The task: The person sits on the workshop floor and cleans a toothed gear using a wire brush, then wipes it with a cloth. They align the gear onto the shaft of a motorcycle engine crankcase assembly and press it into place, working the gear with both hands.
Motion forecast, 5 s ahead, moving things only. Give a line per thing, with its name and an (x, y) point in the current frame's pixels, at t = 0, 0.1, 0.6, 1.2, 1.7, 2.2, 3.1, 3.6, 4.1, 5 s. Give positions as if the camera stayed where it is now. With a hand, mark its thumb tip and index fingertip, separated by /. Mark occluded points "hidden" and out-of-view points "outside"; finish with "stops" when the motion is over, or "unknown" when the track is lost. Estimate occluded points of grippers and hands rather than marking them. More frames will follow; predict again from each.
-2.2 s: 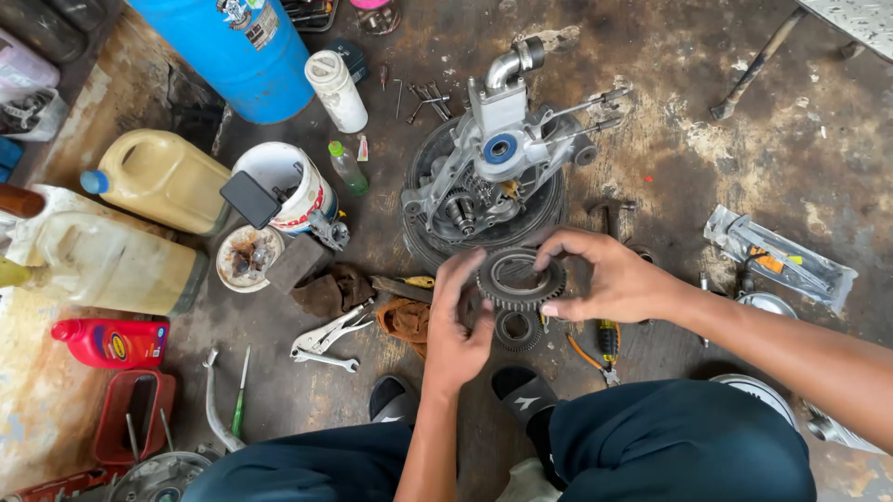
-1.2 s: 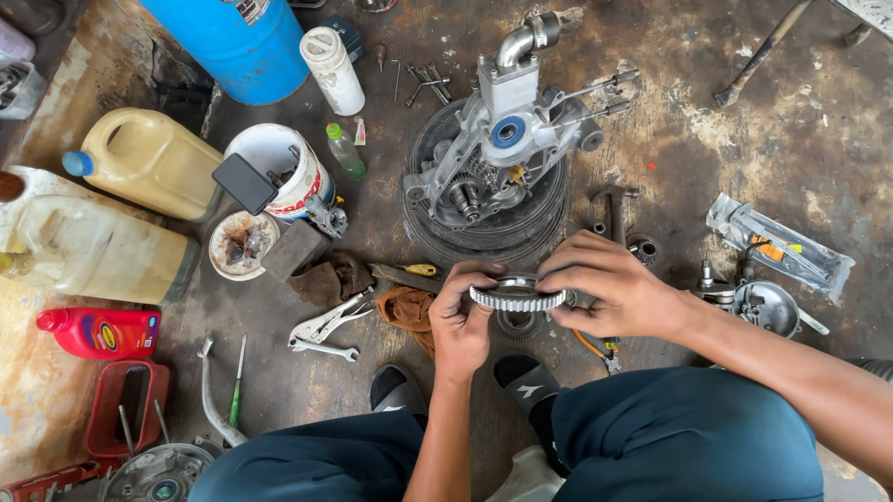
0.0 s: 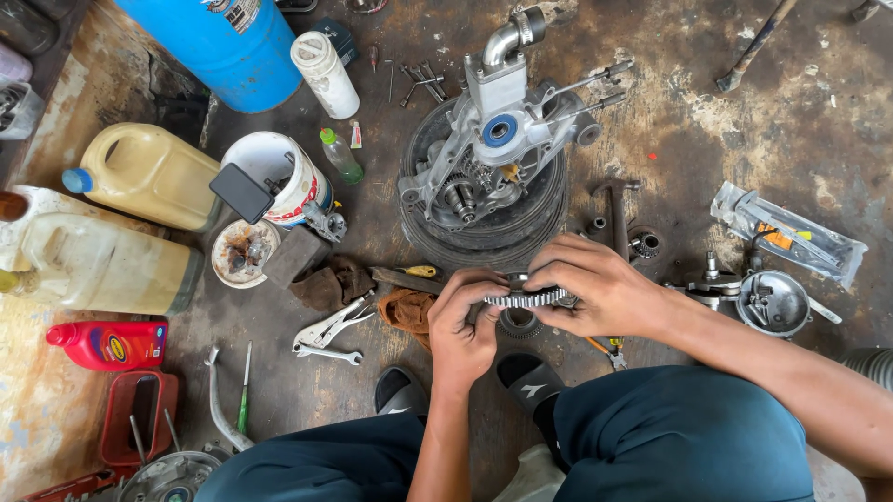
large toothed metal ring gear: (525, 296) (523, 293) (507, 293) (443, 278) (427, 266) (434, 274) (419, 268) (391, 285) (405, 279) (415, 282)
wooden-handled wire brush: (406, 280) (406, 280) (406, 280) (406, 280) (394, 281) (413, 274) (521, 269) (425, 263) (392, 247) (385, 227)
left hand: (500, 296)/(509, 291) (501, 293)/(506, 289) (480, 293)/(479, 289) (425, 281)/(419, 278) (411, 276)/(412, 276) (414, 287)/(422, 286) (408, 289)/(403, 285) (395, 284)/(391, 268) (404, 280)/(404, 271) (416, 280)/(420, 270)
right hand: (535, 295)/(535, 288) (532, 293)/(532, 286) (533, 295)/(525, 287) (471, 276)/(459, 263) (425, 338)/(425, 303) (459, 314)/(455, 282) (563, 298)/(544, 267) (493, 288)/(450, 249) (437, 283)/(408, 252) (426, 263)/(397, 231)

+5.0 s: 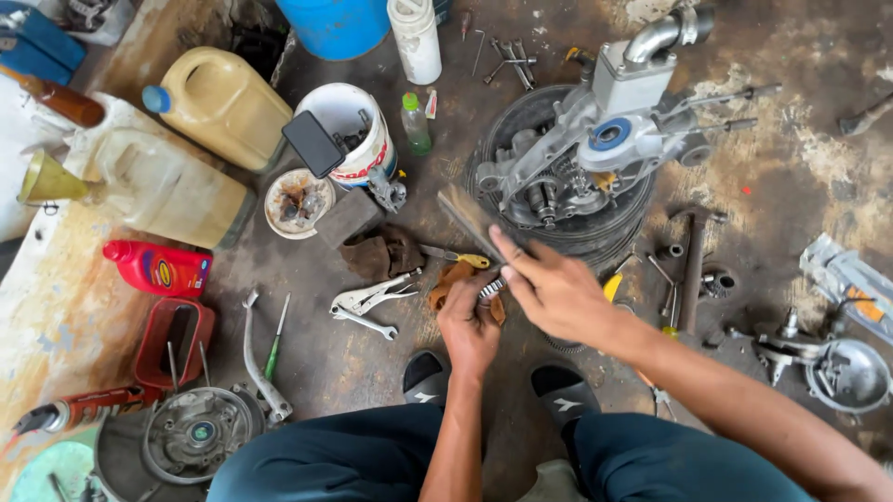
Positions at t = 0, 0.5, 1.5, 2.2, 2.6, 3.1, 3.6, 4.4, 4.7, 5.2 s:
large toothed metal ring gear: (490, 287) (484, 282) (475, 278) (476, 277) (452, 277) (464, 292) (446, 282) (492, 285) (491, 285) (472, 274)
wooden-handled wire brush: (477, 229) (510, 248) (482, 210) (525, 275) (496, 262) (480, 272) (521, 285) (488, 239) (493, 235) (517, 300)
left hand: (492, 285)/(498, 276) (481, 288)/(486, 276) (462, 299)/(466, 287) (480, 285)/(478, 263) (460, 284)/(455, 262) (472, 286)/(469, 269) (444, 293)/(447, 268) (498, 292)/(494, 262) (490, 288)/(497, 259) (477, 290)/(476, 259)
right hand: (510, 273)/(485, 234) (536, 295)/(516, 254) (497, 278)/(501, 216) (571, 318)/(555, 281) (540, 303)/(517, 270) (525, 306)/(503, 274) (559, 322)/(543, 292) (509, 282)/(507, 234) (524, 275)/(519, 229) (559, 326)/(541, 287)

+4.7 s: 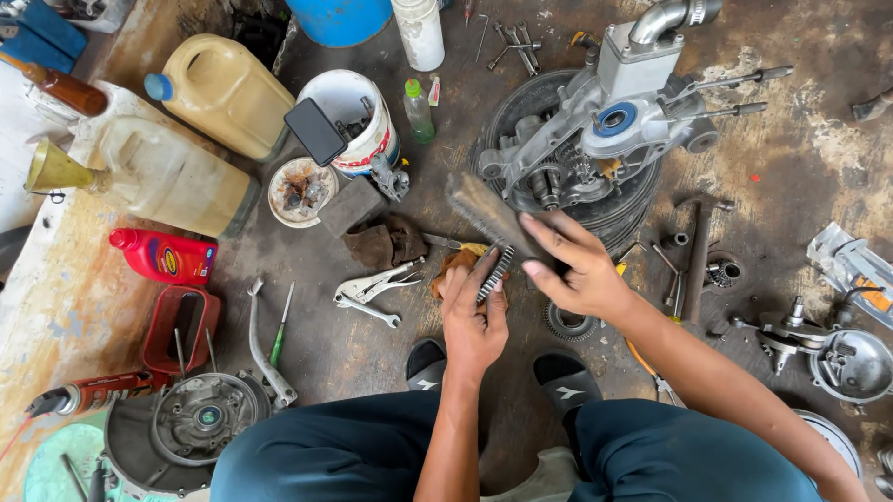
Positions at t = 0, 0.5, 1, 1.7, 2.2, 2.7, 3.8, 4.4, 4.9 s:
large toothed metal ring gear: (494, 273) (475, 263) (473, 265) (485, 265) (488, 264) (489, 266) (479, 268) (466, 267) (469, 266)
wooden-handled wire brush: (494, 219) (517, 284) (549, 267) (484, 259) (532, 196) (510, 208) (500, 237) (514, 248) (542, 238)
left hand: (493, 276)/(500, 247) (481, 279)/(479, 248) (472, 278)/(476, 248) (481, 277)/(489, 273) (480, 278)/(487, 258) (491, 275)/(489, 271) (479, 272)/(481, 273) (468, 280)/(462, 286) (464, 275)/(462, 284)
right hand: (527, 264)/(523, 217) (562, 316)/(545, 276) (572, 302)/(561, 264) (529, 294)/(512, 257) (553, 254)/(550, 204) (530, 268)/(529, 211) (531, 274)/(520, 218) (548, 284)/(534, 248) (554, 280)/(549, 231)

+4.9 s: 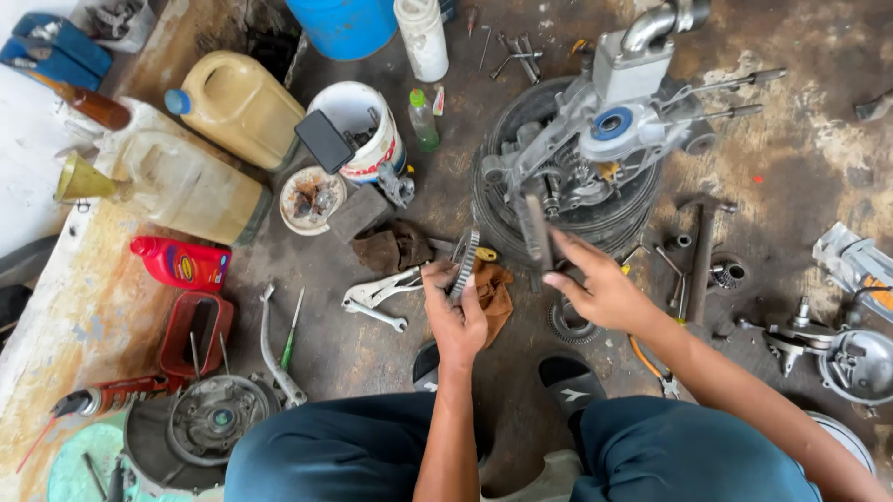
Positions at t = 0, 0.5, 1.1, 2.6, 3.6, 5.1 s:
large toothed metal ring gear: (465, 265) (486, 266) (490, 254) (486, 259) (480, 267) (497, 264)
wooden-handled wire brush: (537, 237) (521, 215) (515, 219) (515, 202) (476, 253) (515, 215)
left hand: (460, 274)/(458, 282) (489, 278)/(482, 274) (490, 271)/(491, 248) (483, 276)/(485, 252) (488, 273)/(481, 259) (496, 276)/(506, 259)
right hand: (549, 279)/(543, 230) (525, 266)/(511, 226) (519, 278)/(512, 226) (528, 248)/(517, 212) (513, 281)/(503, 242) (532, 267)/(526, 228)

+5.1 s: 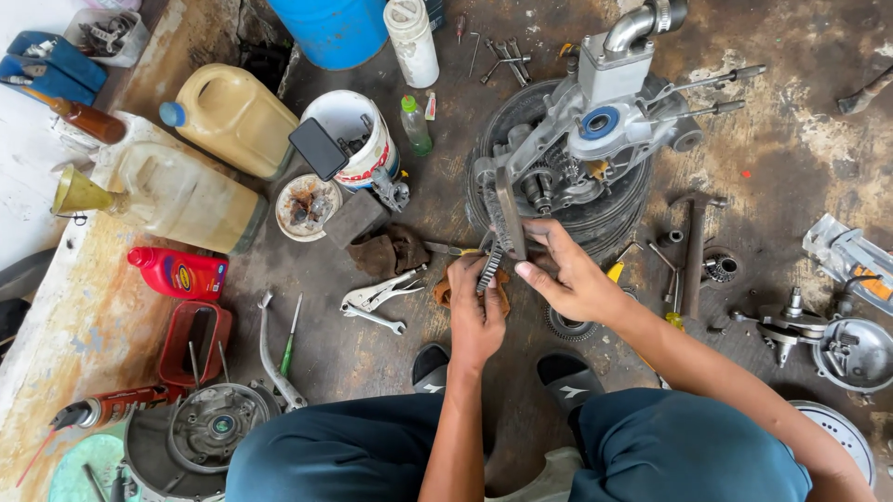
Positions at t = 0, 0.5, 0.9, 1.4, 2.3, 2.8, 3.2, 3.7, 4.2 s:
large toothed metal ring gear: (490, 265) (483, 268) (480, 265) (487, 264) (488, 272) (467, 256) (462, 260) (475, 270) (471, 271)
wooden-handled wire brush: (507, 216) (483, 253) (521, 245) (550, 242) (504, 239) (509, 275) (510, 282) (513, 242) (511, 245)
left hand: (489, 277)/(498, 260) (490, 275)/(490, 274) (480, 279)/(482, 255) (482, 282)/(491, 258) (492, 278)/(493, 270) (468, 271)/(467, 259) (464, 274)/(462, 265) (472, 275)/(477, 263) (472, 277)/(476, 269)
right hand: (524, 267)/(518, 229) (516, 280)/(508, 243) (544, 280)/(547, 241) (565, 290)/(558, 254) (521, 287)/(516, 249) (541, 302)/(535, 275) (550, 313)/(544, 283) (536, 291)/(538, 245) (542, 283)/(539, 244)

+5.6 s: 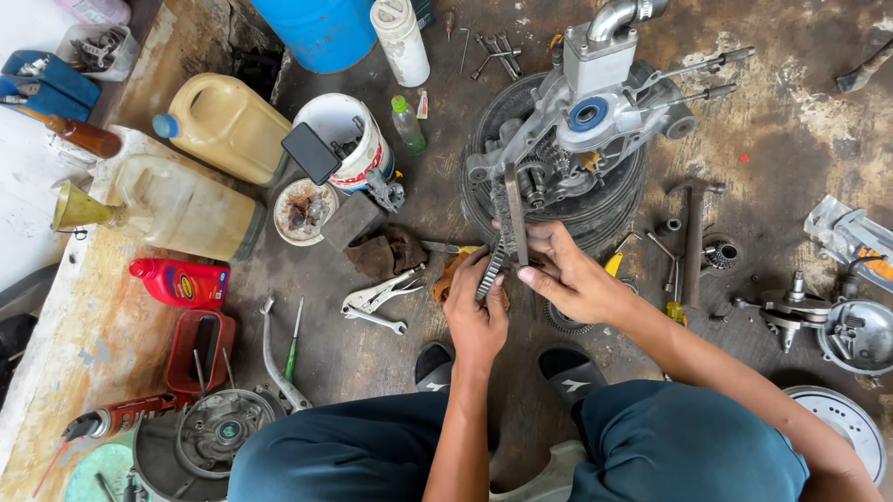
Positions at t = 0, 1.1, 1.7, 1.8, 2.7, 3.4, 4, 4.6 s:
large toothed metal ring gear: (491, 269) (464, 265) (475, 262) (472, 260) (490, 269) (491, 269) (486, 279) (497, 263)
wooden-handled wire brush: (512, 218) (499, 265) (511, 263) (532, 263) (549, 212) (546, 219) (534, 251) (494, 306)
left hand: (496, 273)/(494, 258) (459, 269)/(465, 262) (464, 271)/(477, 264) (466, 273)/(476, 267) (478, 281)/(497, 272) (484, 280)/(498, 265) (484, 279)/(494, 264) (495, 277)/(490, 268)
right hand: (524, 274)/(520, 236) (534, 295)/(528, 265) (535, 291)/(531, 261) (560, 301)/(555, 271) (552, 278)/(546, 241) (547, 278)/(544, 239) (543, 302)/(545, 253) (498, 324)/(496, 303)

